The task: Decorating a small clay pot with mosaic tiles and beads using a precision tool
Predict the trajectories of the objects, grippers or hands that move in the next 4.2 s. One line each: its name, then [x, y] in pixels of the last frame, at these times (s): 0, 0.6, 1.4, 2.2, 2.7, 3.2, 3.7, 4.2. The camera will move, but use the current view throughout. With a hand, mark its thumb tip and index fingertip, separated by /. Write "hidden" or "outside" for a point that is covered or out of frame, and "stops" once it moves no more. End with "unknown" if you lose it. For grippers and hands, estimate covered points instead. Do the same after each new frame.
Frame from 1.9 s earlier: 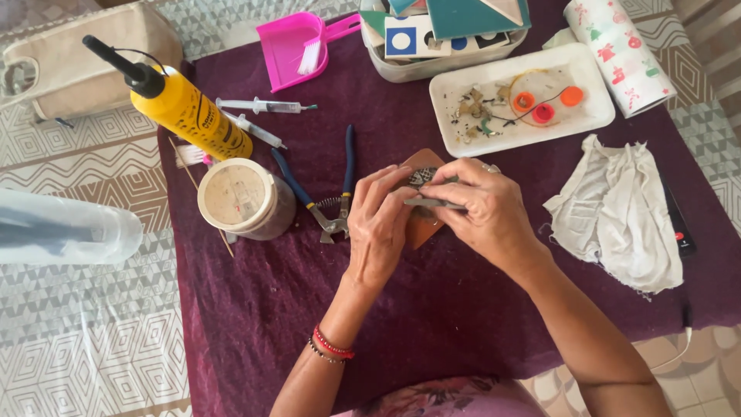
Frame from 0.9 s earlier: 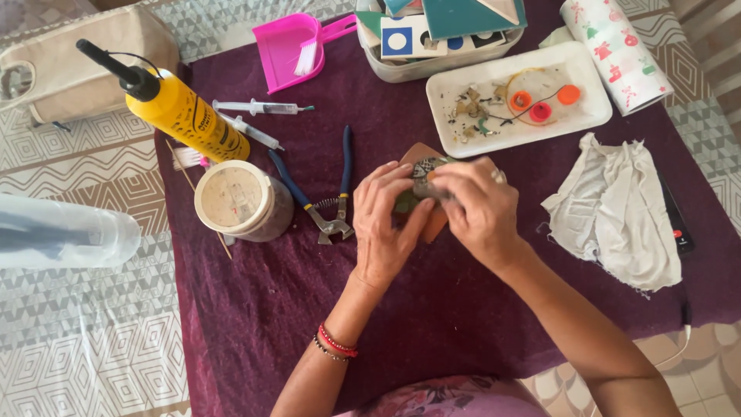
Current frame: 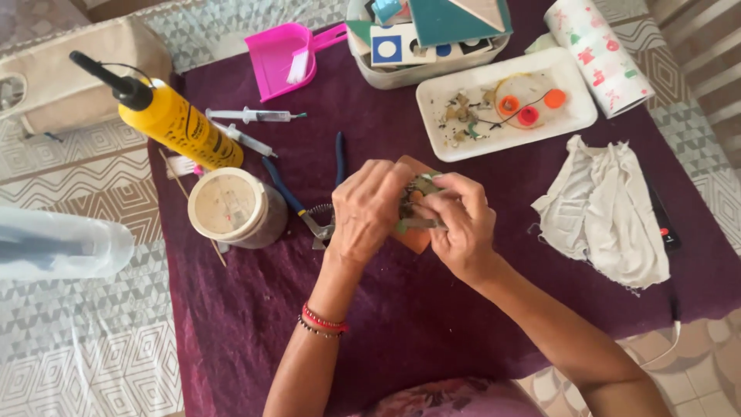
small clay pot with flower mosaic: [416, 204] [420, 198] [412, 210] [415, 219] stops
flat metal precision tool: [421, 222] [516, 199] [484, 187] [466, 225] [465, 227] [475, 230] [462, 232] [469, 225]
left hand: [398, 176]/[408, 178] [385, 192]/[382, 146] [434, 255]/[364, 176] [441, 254]/[388, 199] [442, 254]/[395, 205] [442, 254]/[399, 206] [440, 259]/[403, 208] [438, 257]/[397, 199]
right hand: [418, 204]/[420, 203] [487, 184]/[479, 205] [446, 193]/[471, 170] [444, 216]/[446, 215] [439, 219]/[441, 215] [456, 226]/[459, 225] [434, 232]/[438, 236] [445, 239]/[449, 199]

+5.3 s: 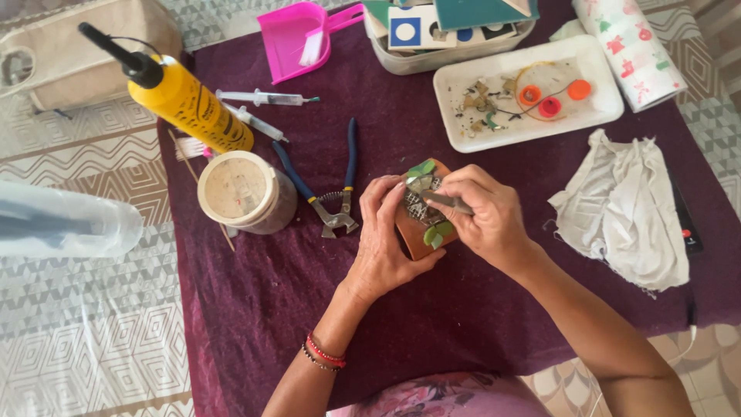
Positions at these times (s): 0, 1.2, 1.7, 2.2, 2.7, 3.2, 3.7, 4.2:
flat metal precision tool: [448, 202] [470, 243] [464, 232] [473, 225] [482, 218] [491, 210] [479, 206] hidden
left hand: [447, 249]/[403, 180] [446, 251]/[412, 197] [446, 249]/[411, 197] [445, 251]/[409, 195] [445, 249]/[405, 191] [446, 255]/[396, 184] [448, 268]/[409, 179] [454, 258]/[404, 182]
right hand: [427, 197]/[436, 197] [443, 228]/[445, 229] [440, 225]/[445, 218] [444, 222]/[435, 217] [443, 213]/[423, 201] [478, 208]/[475, 199] [491, 210]/[479, 204] [462, 215]/[456, 211]

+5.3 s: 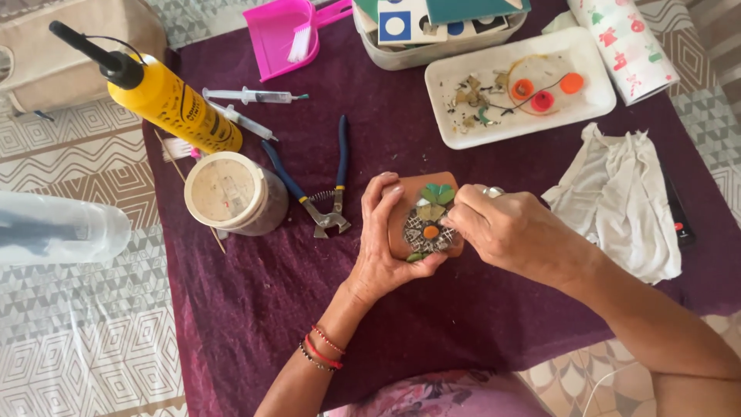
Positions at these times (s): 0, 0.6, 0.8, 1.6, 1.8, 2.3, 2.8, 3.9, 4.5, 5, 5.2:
small clay pot with flower mosaic: [424, 217] [424, 215] [425, 215] [427, 215] [426, 215] [425, 215] [419, 191] [533, 5] [510, 6] [439, 139] [412, 190]
flat metal precision tool: hidden hidden hidden [470, 189] [471, 194] [472, 212] [453, 239] [606, 68] [589, 72] [547, 124] [471, 180]
left hand: [447, 255]/[401, 188] [447, 254]/[400, 186] [447, 254]/[401, 185] [449, 251]/[401, 184] [448, 252]/[401, 184] [447, 254]/[400, 183] [439, 220]/[388, 150] [548, 39]/outside [535, 62]/[576, 49] [465, 166]/[396, 101] [442, 216]/[370, 162]
right hand: [455, 209]/[469, 228] [449, 210]/[468, 216] [446, 207]/[467, 217] [445, 196]/[463, 211] [449, 206]/[464, 218] [474, 225]/[480, 211] [440, 227]/[437, 217] [581, 67]/[585, 53] [567, 71]/[569, 54] [519, 105]/[511, 95] [439, 183]/[441, 154]

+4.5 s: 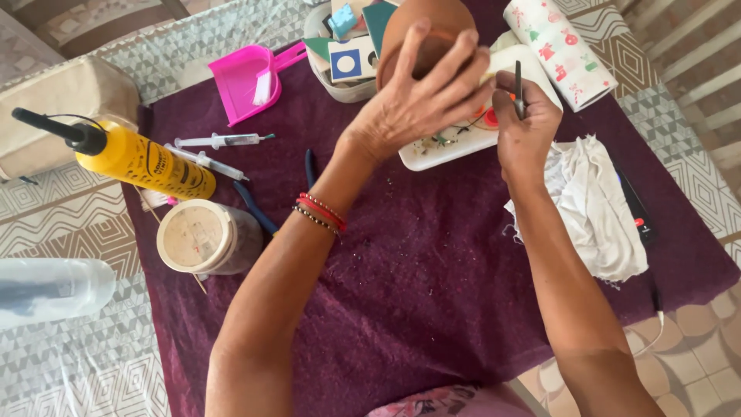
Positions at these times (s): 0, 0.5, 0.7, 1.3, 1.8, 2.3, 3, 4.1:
small clay pot with flower mosaic: [427, 44] [377, 170] [365, 218] [360, 226] stops
flat metal precision tool: [519, 89] [474, 146] [417, 203] [410, 234] [414, 233] [409, 245] stops
left hand: [460, 89]/[491, 75] [406, 192]/[332, 141] [397, 240]/[321, 197] [405, 247]/[330, 222] [407, 249]/[337, 223] [395, 242]/[328, 219] [403, 248]/[327, 219] [400, 246]/[324, 219]
right hand: [499, 91]/[498, 75] [447, 132]/[438, 124] [389, 210]/[386, 182] [385, 225]/[387, 218] [394, 225]/[398, 226] [381, 243]/[394, 242] [391, 231]/[390, 231] [386, 240]/[388, 243]

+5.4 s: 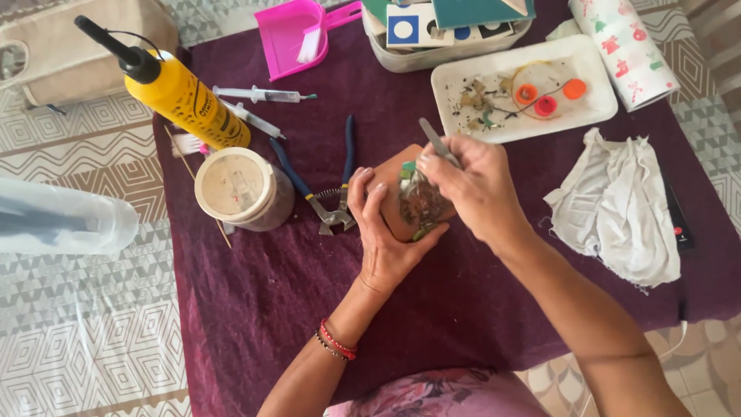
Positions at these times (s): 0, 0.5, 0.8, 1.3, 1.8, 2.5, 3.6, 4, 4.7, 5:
flat metal precision tool: [439, 144] [457, 150] [454, 162] [450, 189] [418, 184] [429, 197] [427, 198] [426, 199] [424, 197] [422, 194]
left hand: [446, 224]/[385, 184] [445, 223]/[381, 181] [448, 231]/[381, 180] [441, 221]/[378, 180] [441, 221]/[380, 178] [398, 200]/[395, 166] [403, 181]/[412, 161] [405, 188]/[405, 179] [465, 65]/[473, 17] [386, 195]/[367, 142]
right hand: [420, 160]/[422, 173] [436, 165]/[440, 172] [433, 177]/[437, 178] [434, 195]/[432, 180] [412, 187]/[408, 177] [420, 194]/[417, 186] [429, 183]/[415, 183] [424, 189]/[417, 184] [444, 181]/[420, 180] [414, 195]/[405, 181]

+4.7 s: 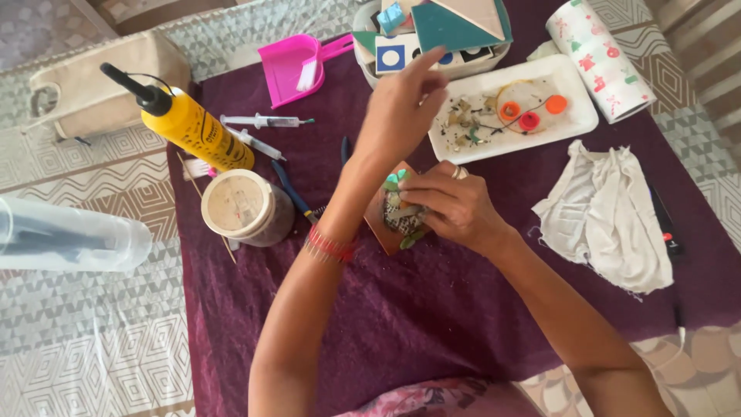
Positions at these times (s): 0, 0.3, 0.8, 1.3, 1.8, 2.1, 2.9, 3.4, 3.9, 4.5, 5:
flat metal precision tool: [409, 211] [405, 207] [392, 190] [396, 186] [410, 189] [413, 188] [407, 185] [422, 159] [424, 171] [432, 196] [443, 196]
left hand: [439, 90]/[443, 48] [368, 209]/[351, 161] [421, 247]/[365, 184] [418, 241]/[366, 184] [423, 246]/[371, 188] [423, 245]/[371, 188] [420, 249]/[367, 184] [403, 184]/[391, 167] [390, 180]/[389, 173] stops
right hand: [427, 195]/[403, 195] [397, 208]/[389, 196] [388, 189]/[393, 186] [388, 186]/[390, 184] [403, 184]/[399, 184] [404, 185]/[401, 182] [391, 188]/[396, 179] [391, 174]/[399, 158] [434, 181]/[424, 166] [422, 190]/[415, 181] [434, 195]/[432, 189]

